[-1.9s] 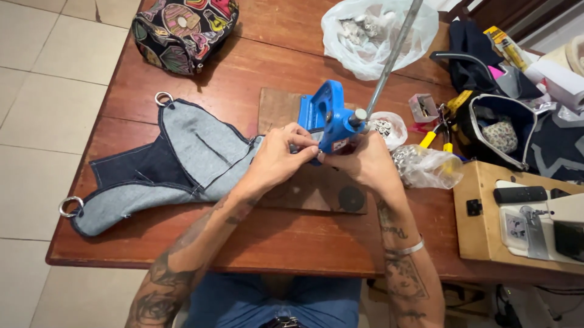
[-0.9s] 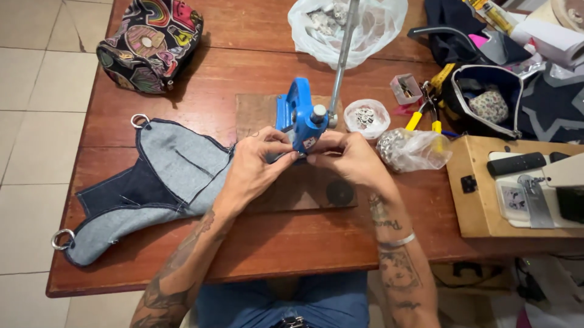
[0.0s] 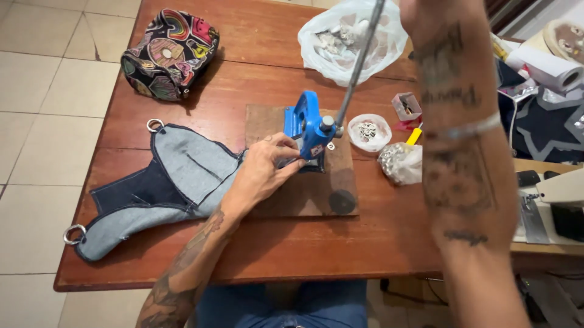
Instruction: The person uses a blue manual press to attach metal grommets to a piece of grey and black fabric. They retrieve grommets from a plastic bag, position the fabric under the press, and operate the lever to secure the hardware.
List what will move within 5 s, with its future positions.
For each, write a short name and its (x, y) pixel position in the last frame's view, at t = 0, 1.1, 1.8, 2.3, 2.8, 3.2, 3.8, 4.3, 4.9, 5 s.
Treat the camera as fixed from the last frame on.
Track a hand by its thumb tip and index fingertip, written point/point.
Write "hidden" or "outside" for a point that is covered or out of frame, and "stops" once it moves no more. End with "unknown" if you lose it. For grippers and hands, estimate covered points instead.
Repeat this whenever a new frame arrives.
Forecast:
grey and black denim garment: (182, 189) (179, 191) (180, 190) (186, 189) (184, 192) (181, 192) (180, 191) (200, 208) stops
metal press lever with blue grip: hidden (344, 211) (341, 217) (348, 207) (369, 27) (363, 57) stops
left hand: (304, 162)/(302, 160) (307, 167)/(301, 156) (309, 167)/(302, 157) (311, 165)/(308, 155) (309, 168)/(308, 160) (294, 185)/(297, 146) (290, 163)/(292, 162) (292, 225)/(301, 226) (286, 214)/(289, 209) (279, 220)/(281, 211)

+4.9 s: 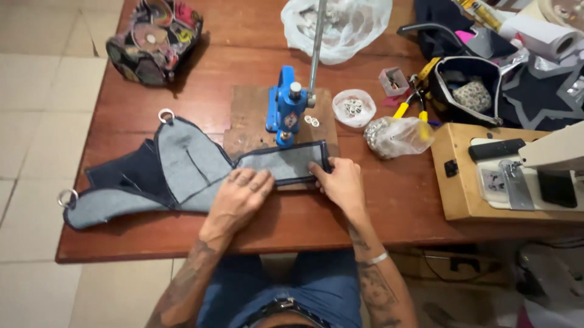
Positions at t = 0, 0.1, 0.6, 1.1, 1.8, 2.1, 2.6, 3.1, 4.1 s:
grey and black denim garment: (190, 180) (190, 178) (187, 160) stops
small clear plastic bag of grommets: (399, 137) (399, 137) (399, 137) (399, 137) (386, 133) (388, 137) (383, 132) stops
left hand: (269, 184)/(273, 179) (261, 188)/(265, 181) (210, 190)/(213, 177) (206, 207)/(197, 189) (271, 198)/(278, 183) (272, 199)/(278, 183) (271, 200)/(275, 184) (269, 199)/(275, 183) (265, 190)/(267, 183)
right hand: (311, 165)/(318, 176) (312, 170)/(326, 179) (305, 175)/(320, 183) (340, 161)/(343, 164) (385, 138)/(385, 133) (389, 142)/(392, 136) (381, 126)/(383, 123) (298, 133)/(299, 141) (302, 175)/(318, 151)

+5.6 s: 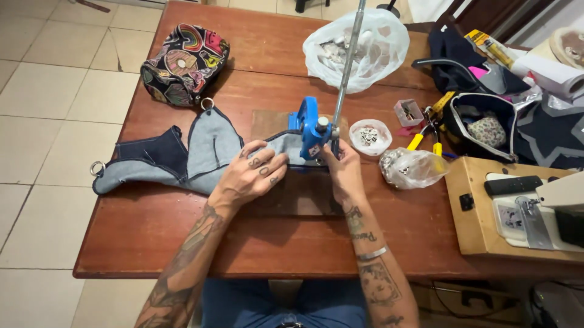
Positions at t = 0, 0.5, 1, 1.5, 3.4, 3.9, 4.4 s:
grey and black denim garment: (212, 159) (212, 163) (213, 163) (212, 164) (239, 145) stops
left hand: (288, 166)/(289, 165) (294, 166)/(300, 154) (294, 168)/(299, 161) (290, 160)/(295, 154) unknown
right hand: (318, 140)/(316, 142) (311, 152)/(321, 145) (311, 152)/(322, 145) (324, 146)/(333, 138) (498, 134)/(490, 134) (471, 164)/(458, 152) (473, 124)/(483, 125)

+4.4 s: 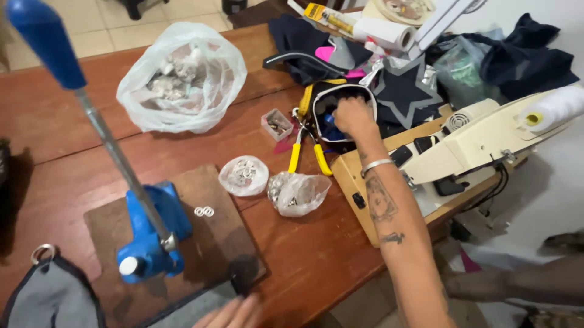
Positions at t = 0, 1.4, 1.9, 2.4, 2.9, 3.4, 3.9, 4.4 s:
black zip pouch with white trim: (342, 114) (336, 116) (334, 120) (334, 117) (339, 116) (342, 114) (341, 116) (350, 97)
small floral fabric cushion: hidden (341, 133) (332, 138) (332, 138) (332, 138) (332, 138) (332, 138) (343, 103)
pink, white and yellow packet: hidden (312, 148) (296, 158) stops
left hand: (246, 324)/(261, 305) (320, 98)/(313, 98) (320, 100)/(320, 92) (321, 95)/(327, 88) (324, 95)/(329, 88) (318, 107)/(329, 91) (317, 94)/(321, 93) (314, 59)/(315, 62)
right hand: (335, 111)/(344, 108) (316, 161)/(326, 152) (332, 119)/(332, 109) (313, 141)/(320, 135) (315, 128)/(330, 128) (314, 129)/(332, 126) (324, 122)/(338, 121) (346, 76)/(348, 94)

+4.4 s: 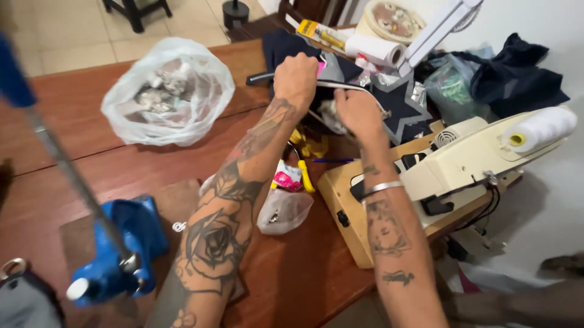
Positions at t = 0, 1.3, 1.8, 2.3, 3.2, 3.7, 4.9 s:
black zip pouch with white trim: (342, 108) outside outside outside outside outside (64, 110)
small blue thread snips: hidden hidden hidden hidden hidden outside (343, 306)
small floral fabric cushion: (330, 114) outside hidden hidden hidden outside (62, 108)
left hand: (308, 69)/(309, 72) outside outside outside outside outside (21, 141)/(13, 137)
right hand: (338, 87)/(341, 104) outside outside outside outside outside (348, 307)/(355, 297)

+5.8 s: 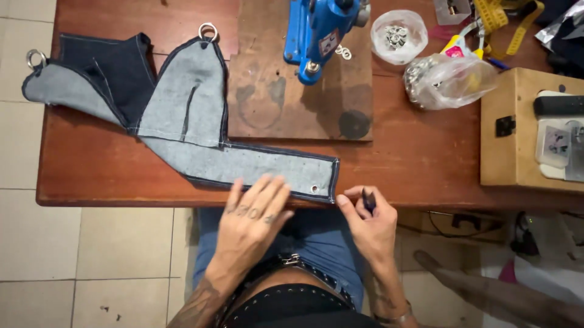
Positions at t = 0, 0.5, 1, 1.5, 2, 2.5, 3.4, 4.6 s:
grey and black denim garment: (178, 129) (183, 141) (194, 148) (203, 151) (198, 153) (198, 151) (200, 150) (204, 153)
small blue thread snips: (368, 200) (373, 208) (388, 211) (361, 220) (379, 213) (348, 223) (343, 221) (394, 206)
small silver grommet: (315, 189) (313, 182) (312, 175) (328, 208) (327, 214) (330, 217) (331, 219) (346, 202)
left hand: (292, 211)/(287, 186) (301, 199)/(304, 190) (307, 182)/(309, 177) (312, 208)/(319, 202) (316, 253)/(308, 241) (329, 218)/(326, 222) (329, 217)/(330, 222) (336, 211)/(343, 211)
right hand: (341, 197)/(347, 198) (376, 212)/(358, 191) (385, 215)/(367, 213) (358, 227)/(359, 214) (373, 220)/(373, 206) (356, 229)/(365, 221) (349, 229)/(347, 223) (371, 203)/(368, 204)

